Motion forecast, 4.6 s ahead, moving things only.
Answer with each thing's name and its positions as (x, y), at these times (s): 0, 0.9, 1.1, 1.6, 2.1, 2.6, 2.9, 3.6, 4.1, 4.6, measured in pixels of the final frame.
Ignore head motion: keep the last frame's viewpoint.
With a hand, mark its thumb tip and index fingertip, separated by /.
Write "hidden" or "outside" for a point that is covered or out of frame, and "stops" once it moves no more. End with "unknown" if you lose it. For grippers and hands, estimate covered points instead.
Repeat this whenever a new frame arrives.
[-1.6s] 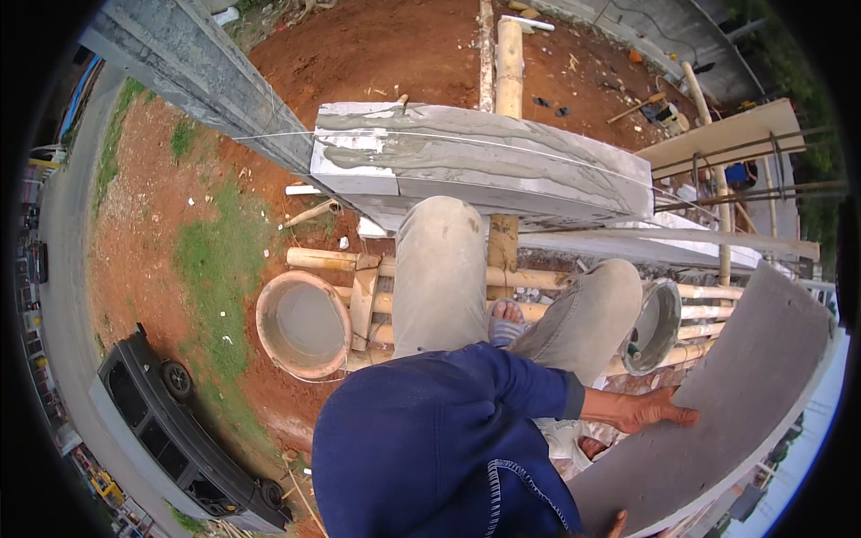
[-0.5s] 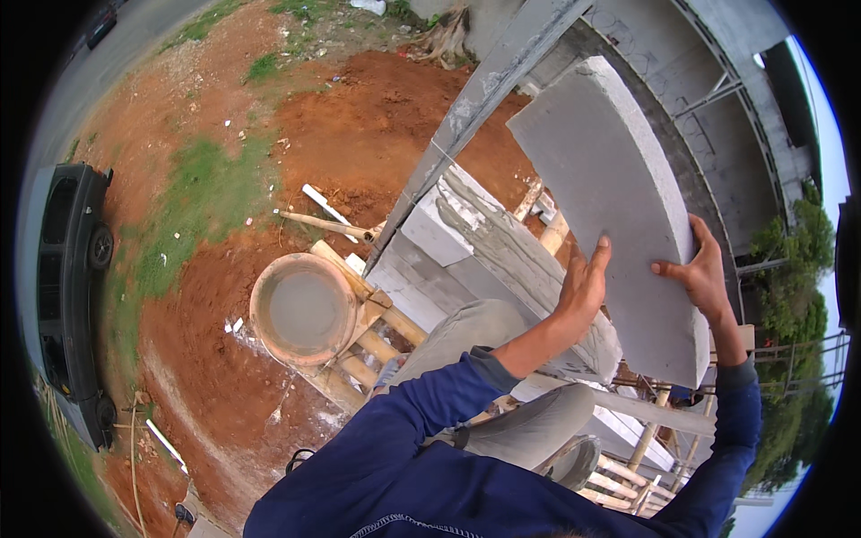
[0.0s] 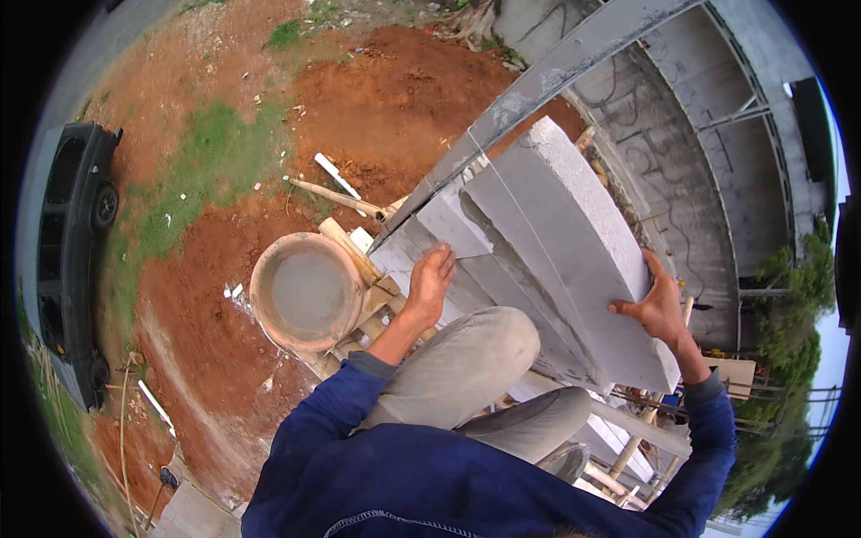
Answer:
large light-gray concrete block: (572, 249) (545, 250) (538, 249) (581, 299) (576, 296) (576, 294) (570, 290) (566, 286) (571, 294) (575, 294)
left hand: (443, 244)/(443, 241) (484, 232)/(459, 225) (479, 231)/(454, 222) (488, 195)/(567, 173) (465, 170)/(553, 152) (469, 172)/(552, 151) (461, 166)/(552, 156) (458, 125)/(535, 139) (446, 123)/(539, 130) (443, 121)/(535, 129)
right hand: (614, 309)/(639, 252) (583, 316)/(613, 255) (580, 315)/(610, 254) (638, 380)/(653, 368) (584, 360)/(616, 344) (588, 355)/(613, 339) (591, 361)/(606, 349) stops

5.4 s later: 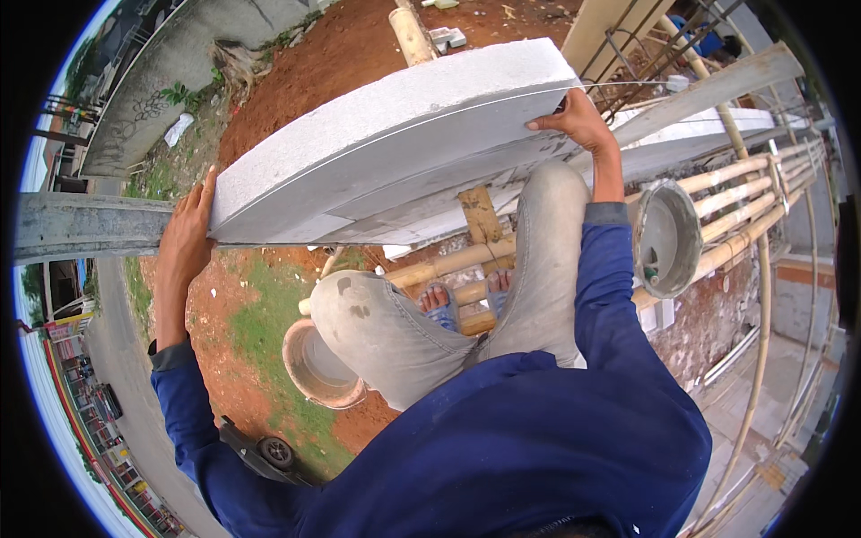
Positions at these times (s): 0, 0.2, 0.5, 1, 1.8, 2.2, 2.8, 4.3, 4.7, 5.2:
large light-gray concrete block: (393, 134) (395, 135) (398, 135) (381, 144) (386, 135) (384, 132) (375, 142) (395, 132) (379, 140) (362, 151)
claw hammer with orange handle: hidden hidden hidden hidden hidden hidden hidden (671, 112) (557, 82) (519, 109)
left hand: (203, 241)/(212, 163) (200, 243)/(209, 166) (200, 242)/(210, 165) (204, 232)/(217, 163) (228, 235)/(226, 154) (264, 221)/(231, 156) (304, 198)/(260, 144) (343, 181)/(327, 109) (347, 181)/(330, 110) (355, 173)/(337, 105)
right hand: (531, 125)/(532, 95) (526, 125)/(529, 93) (529, 127)/(533, 97) (545, 125)/(546, 101) (539, 123)/(536, 100) (542, 125)/(540, 98) (562, 121)/(557, 91) (640, 188)/(618, 197) (575, 150)/(584, 172) (539, 160)/(559, 182)

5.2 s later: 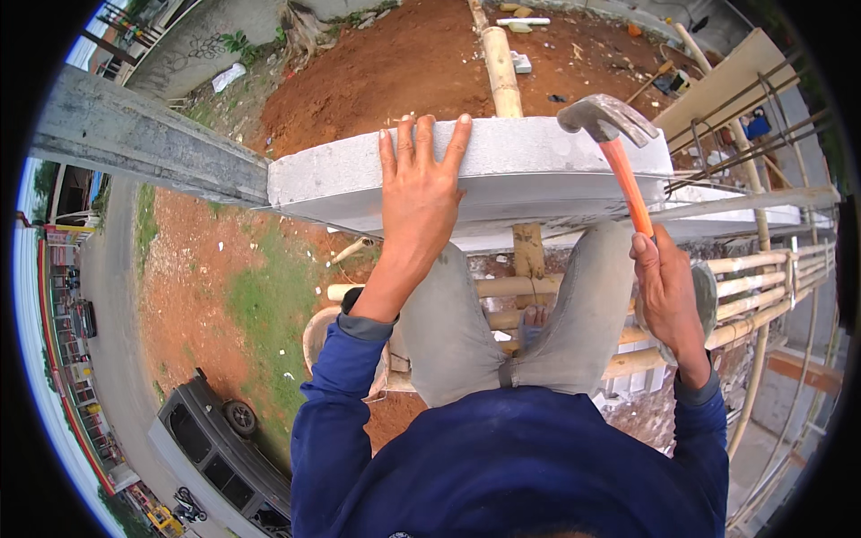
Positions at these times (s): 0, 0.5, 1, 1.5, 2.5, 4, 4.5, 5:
large light-gray concrete block: (474, 168) (444, 173) (418, 167) (427, 167) (438, 168) (507, 158) (447, 169) (434, 164)
claw hammer with orange handle: (626, 182) (541, 98) (335, 136) (343, 147) (343, 280) (561, 255) (412, 184) (358, 242)
left hand: (455, 186)/(468, 117) (465, 159)/(470, 111) (481, 152)/(474, 114) (475, 158)/(465, 113) (461, 153)/(461, 108) (458, 184)/(468, 108) (489, 167)/(477, 107) (498, 152)/(487, 113)
right hand: (633, 231)/(637, 251) (582, 169)/(579, 209) (381, 177)/(425, 171) (389, 175)/(429, 179) (369, 261)/(372, 259) (559, 288)/(548, 296) (479, 217)/(483, 191) (386, 243)/(390, 236)

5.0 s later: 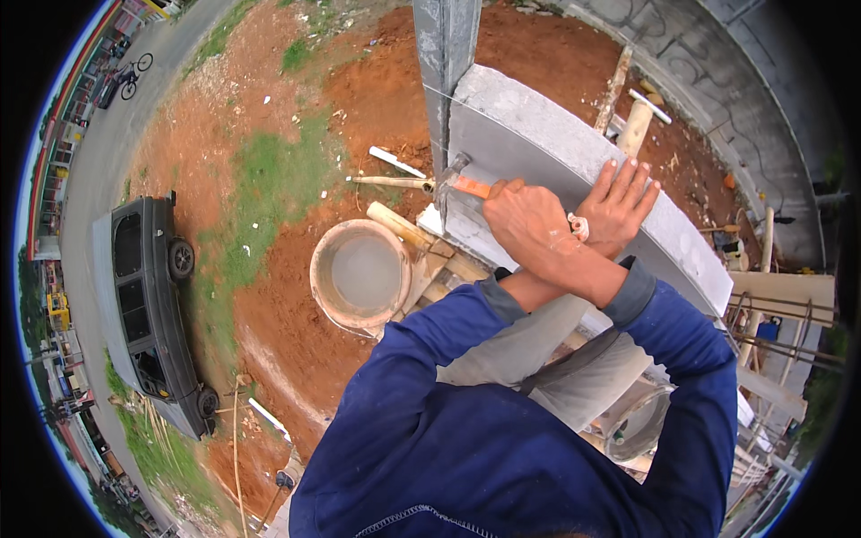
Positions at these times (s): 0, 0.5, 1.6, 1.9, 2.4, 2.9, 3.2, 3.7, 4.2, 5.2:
large light-gray concrete block: (585, 182) (589, 178) (637, 228) (637, 223) (635, 229) (632, 221) stops
claw hammer with orange handle: (478, 190) (484, 188) (762, 337) (743, 342) (735, 349) (744, 347) (730, 345) (647, 388) (617, 385) (570, 377)
left hand: (636, 213)/(652, 182) (635, 221)/(653, 183) (625, 251)/(688, 219) (628, 248)/(687, 224) (629, 247)/(685, 223) (624, 243)/(686, 219) (621, 240)/(684, 217) (636, 252)/(694, 220) (589, 208)/(595, 199) (581, 288)/(583, 283)
right hand: (503, 210)/(509, 206) (524, 211)/(543, 204) (721, 349)/(713, 341) (730, 360)/(715, 366) (716, 367)/(702, 374) (716, 361)/(703, 367) (711, 354)/(695, 359) (631, 383)/(628, 389) (563, 370)/(568, 372) (547, 473)/(544, 468)

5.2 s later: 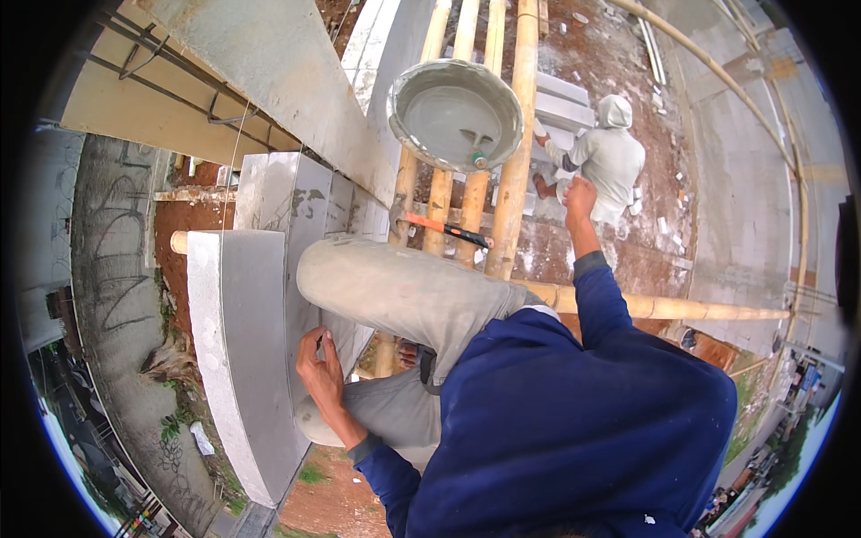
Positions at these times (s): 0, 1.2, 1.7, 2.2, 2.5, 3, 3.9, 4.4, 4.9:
left hand: (325, 339)/(321, 333) (340, 346)/(332, 340) (335, 346)/(332, 337) (346, 340)/(338, 332) (345, 336)/(337, 328) (343, 338)/(336, 330) (336, 344)/(329, 335) (343, 341)/(335, 331) (223, 379)/(217, 361)
right hand: (574, 173)/(570, 177) (550, 242)/(544, 246) (566, 225)/(554, 226) (598, 202)/(573, 190) (594, 196)/(569, 189) (590, 201)/(568, 196) (579, 210)/(567, 208) (583, 179)/(589, 151) (571, 164)/(567, 162)

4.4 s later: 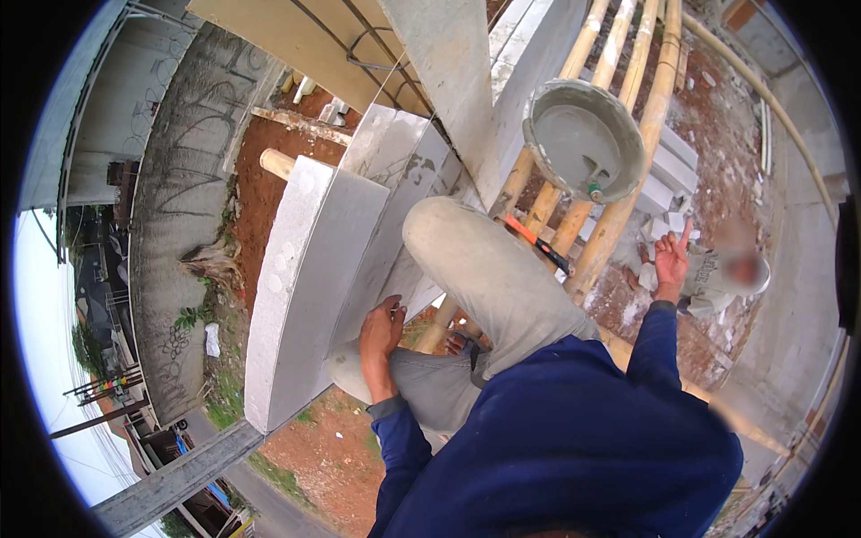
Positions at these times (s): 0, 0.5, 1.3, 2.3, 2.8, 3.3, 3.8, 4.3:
shorter light-gray concrete block: hidden hidden hidden hidden hidden (653, 187) (667, 205) (675, 221)
left hand: (402, 309)/(398, 297) (280, 304)/(280, 284) (256, 276)/(266, 279) (249, 277)/(254, 281) (247, 279)/(249, 279) (247, 279)/(248, 279) (242, 283)/(244, 285) (320, 307)/(314, 272)
right hand: (674, 244)/(687, 219) (667, 224)/(664, 221) (641, 259)/(637, 261) (637, 263)/(634, 264) (636, 257)/(633, 259) (650, 246)/(641, 261) (699, 233)/(675, 242) (696, 236)/(688, 227)

